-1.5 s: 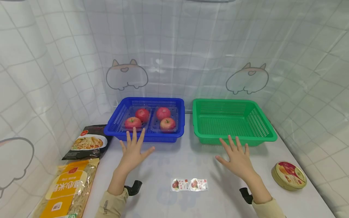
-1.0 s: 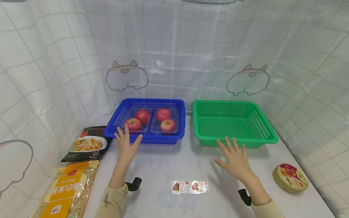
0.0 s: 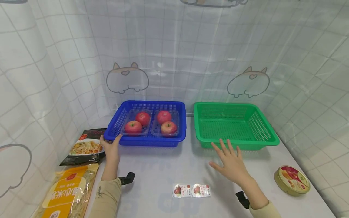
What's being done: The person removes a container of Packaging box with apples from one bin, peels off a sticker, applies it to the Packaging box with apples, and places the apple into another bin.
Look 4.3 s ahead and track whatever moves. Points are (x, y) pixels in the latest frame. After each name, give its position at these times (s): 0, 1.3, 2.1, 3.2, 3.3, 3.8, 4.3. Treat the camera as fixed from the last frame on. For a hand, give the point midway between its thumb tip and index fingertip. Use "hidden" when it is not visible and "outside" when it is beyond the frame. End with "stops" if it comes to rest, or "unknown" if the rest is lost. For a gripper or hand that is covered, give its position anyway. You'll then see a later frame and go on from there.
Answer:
right hand: (207, 155) (167, 130) (161, 121) (166, 119) stops

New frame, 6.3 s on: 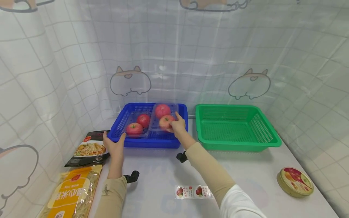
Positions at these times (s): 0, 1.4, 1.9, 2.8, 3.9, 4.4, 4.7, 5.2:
clear plastic box with two apples: (164, 117) (169, 113) (170, 113) (176, 121) (192, 141) (196, 147) (197, 152) (196, 162)
left hand: (108, 132) (152, 116) (152, 115) (155, 118) (168, 130) (171, 134) (171, 142) (172, 155)
right hand: (168, 118) (173, 115) (173, 114) (197, 105) (204, 128) (210, 138) (211, 144) (210, 153)

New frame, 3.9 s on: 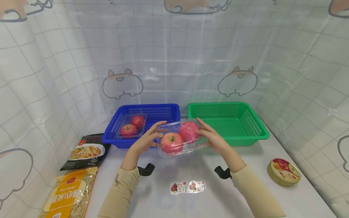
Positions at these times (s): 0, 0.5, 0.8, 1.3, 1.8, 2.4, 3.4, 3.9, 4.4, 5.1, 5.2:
clear plastic box with two apples: (182, 137) (186, 144) (187, 148) (187, 158) stops
left hand: (159, 129) (162, 132) (162, 140) (163, 153) (164, 155) (164, 155) (164, 156) (164, 156) (164, 157) (162, 157) (161, 157)
right hand: (193, 125) (199, 134) (201, 140) (200, 149) (198, 151) (197, 151) (197, 152) (197, 152) (197, 153) (202, 149) (203, 149)

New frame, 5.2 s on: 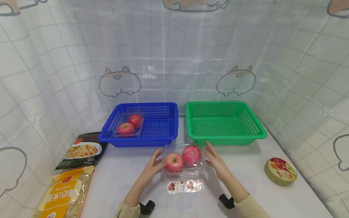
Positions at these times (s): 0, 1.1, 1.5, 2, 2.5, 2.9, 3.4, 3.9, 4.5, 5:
fruit label sticker: (194, 185) (194, 185) (194, 187) (192, 186) (193, 190) (193, 191) (193, 194) (191, 196) (190, 195) (191, 191)
sticker backing strip with label: (184, 186) (184, 186) (184, 187) (184, 187) (185, 190) (186, 192) (186, 193) (183, 196) (181, 195) (180, 194)
left hand: (158, 157) (154, 169) (155, 178) (162, 191) (178, 193) (181, 196) (177, 195) (176, 197) (175, 195) (174, 194)
right hand: (201, 148) (189, 186) (186, 189) (187, 189) (189, 191) (188, 191) (187, 192) (182, 195) stops

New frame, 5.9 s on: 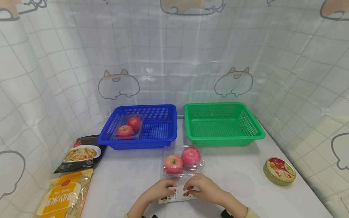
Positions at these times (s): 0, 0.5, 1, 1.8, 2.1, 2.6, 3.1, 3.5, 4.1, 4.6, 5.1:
fruit label sticker: (190, 192) (191, 190) (189, 171) (187, 156) (185, 156) (183, 157) stops
left hand: (171, 196) (171, 194) (169, 192) (172, 162) (176, 155) (176, 155) (176, 158) (176, 163) (176, 163) (176, 159) (175, 158)
right hand: (182, 193) (181, 192) (187, 169) (186, 152) (184, 151) (182, 152) stops

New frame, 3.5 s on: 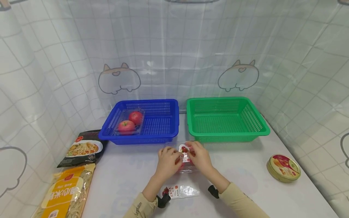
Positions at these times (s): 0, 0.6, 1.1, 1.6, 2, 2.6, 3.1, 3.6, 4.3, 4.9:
clear plastic box with two apples: (184, 157) (184, 157) (184, 157) (184, 157) (184, 157) (184, 157) (185, 157) (186, 157) (191, 157) (201, 154)
fruit label sticker: (184, 153) (184, 154) (184, 155) (184, 155) (184, 155) (184, 154) (184, 154) (186, 154) (191, 154) (204, 148)
left hand: (178, 159) (177, 160) (177, 156) (177, 154) (177, 154) (163, 151) (163, 152) (163, 153) (165, 149) (170, 144)
right hand: (182, 149) (182, 150) (183, 150) (183, 150) (184, 148) (200, 148) (198, 152) (199, 152) (205, 149) (213, 139)

